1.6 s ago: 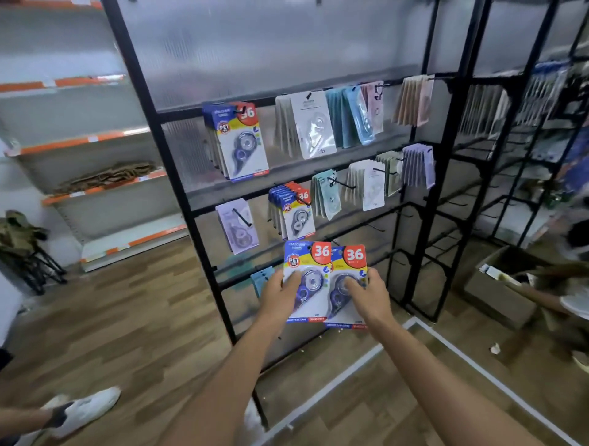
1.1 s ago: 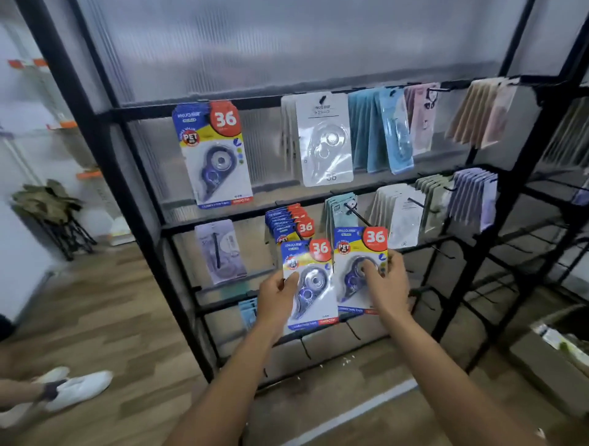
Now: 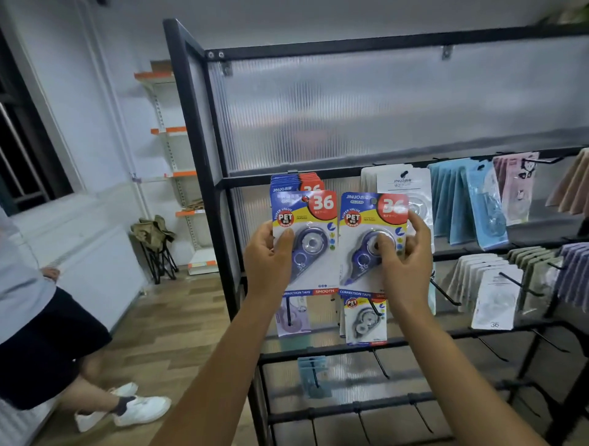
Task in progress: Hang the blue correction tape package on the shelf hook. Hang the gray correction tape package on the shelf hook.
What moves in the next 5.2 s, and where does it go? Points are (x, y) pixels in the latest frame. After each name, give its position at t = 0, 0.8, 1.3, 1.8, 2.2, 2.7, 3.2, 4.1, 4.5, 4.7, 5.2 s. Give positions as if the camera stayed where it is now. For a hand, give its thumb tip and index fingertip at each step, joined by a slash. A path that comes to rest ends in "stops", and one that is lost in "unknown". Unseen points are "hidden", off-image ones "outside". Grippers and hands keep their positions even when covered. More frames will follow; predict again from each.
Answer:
blue correction tape package: (306, 244) (290, 242) hidden hidden hidden hidden hidden hidden hidden hidden hidden
blue correction tape package: (373, 245) (330, 239) (311, 246) (306, 245) (306, 244) (301, 233) stops
left hand: (291, 226)/(289, 228) (289, 222)/(288, 224) (286, 222)/(272, 224) (256, 210)/(264, 214) (271, 214)/(267, 209) (283, 240)/(271, 231) (125, 403)/(121, 380) unknown
right hand: (380, 234)/(403, 209) (340, 222)/(342, 212) (317, 222)/(321, 213) (312, 221)/(318, 211) (310, 220)/(316, 212) (305, 227)/(312, 208) (145, 405)/(143, 376) unknown

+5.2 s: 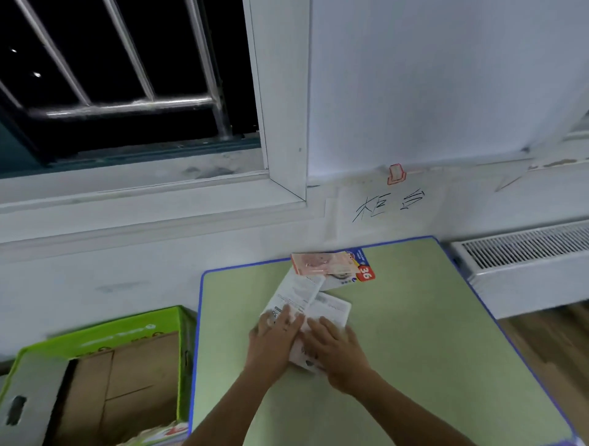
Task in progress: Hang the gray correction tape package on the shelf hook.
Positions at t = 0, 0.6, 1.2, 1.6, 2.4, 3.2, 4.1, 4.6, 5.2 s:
gray correction tape package: (322, 328) (360, 353) outside outside hidden hidden hidden hidden hidden
gray correction tape package: (293, 297) (309, 342) (353, 387) outside hidden hidden hidden hidden hidden
left hand: (287, 338)/(298, 310) (305, 390)/(317, 350) (324, 419)/(327, 396) outside unknown
right hand: (319, 361)/(303, 327) (377, 358)/(375, 367) outside outside unknown

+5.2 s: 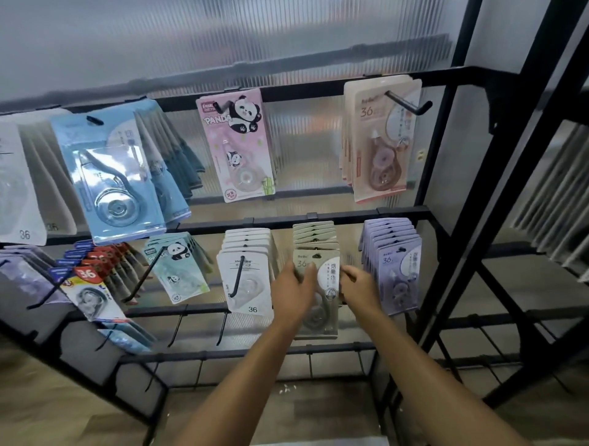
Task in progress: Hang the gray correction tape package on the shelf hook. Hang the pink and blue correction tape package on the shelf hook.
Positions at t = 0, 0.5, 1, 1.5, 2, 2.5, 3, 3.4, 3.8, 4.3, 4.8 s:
gray correction tape package: (318, 294) (320, 279) stops
left hand: (308, 261)/(305, 277) (299, 290)/(283, 289) outside unknown
right hand: (337, 270)/(332, 271) (308, 305)/(299, 304) outside outside unknown

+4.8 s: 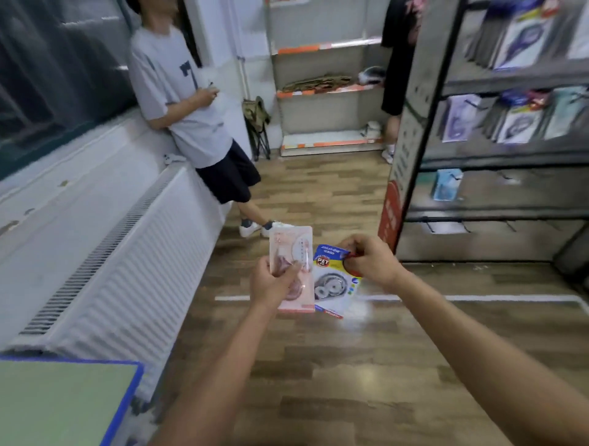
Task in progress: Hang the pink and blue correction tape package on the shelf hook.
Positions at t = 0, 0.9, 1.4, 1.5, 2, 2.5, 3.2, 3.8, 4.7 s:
pink correction tape package: (292, 269) (581, 166) outside outside outside outside outside outside hidden
blue package with gray correction tape: (332, 280) outside outside outside outside outside outside outside (560, 128)
left hand: (299, 263)/(285, 265) (582, 157)/(581, 155) outside outside outside outside outside outside (555, 105)/(558, 106)
right hand: (350, 266)/(339, 258) outside outside outside outside outside outside outside (567, 100)/(573, 95)

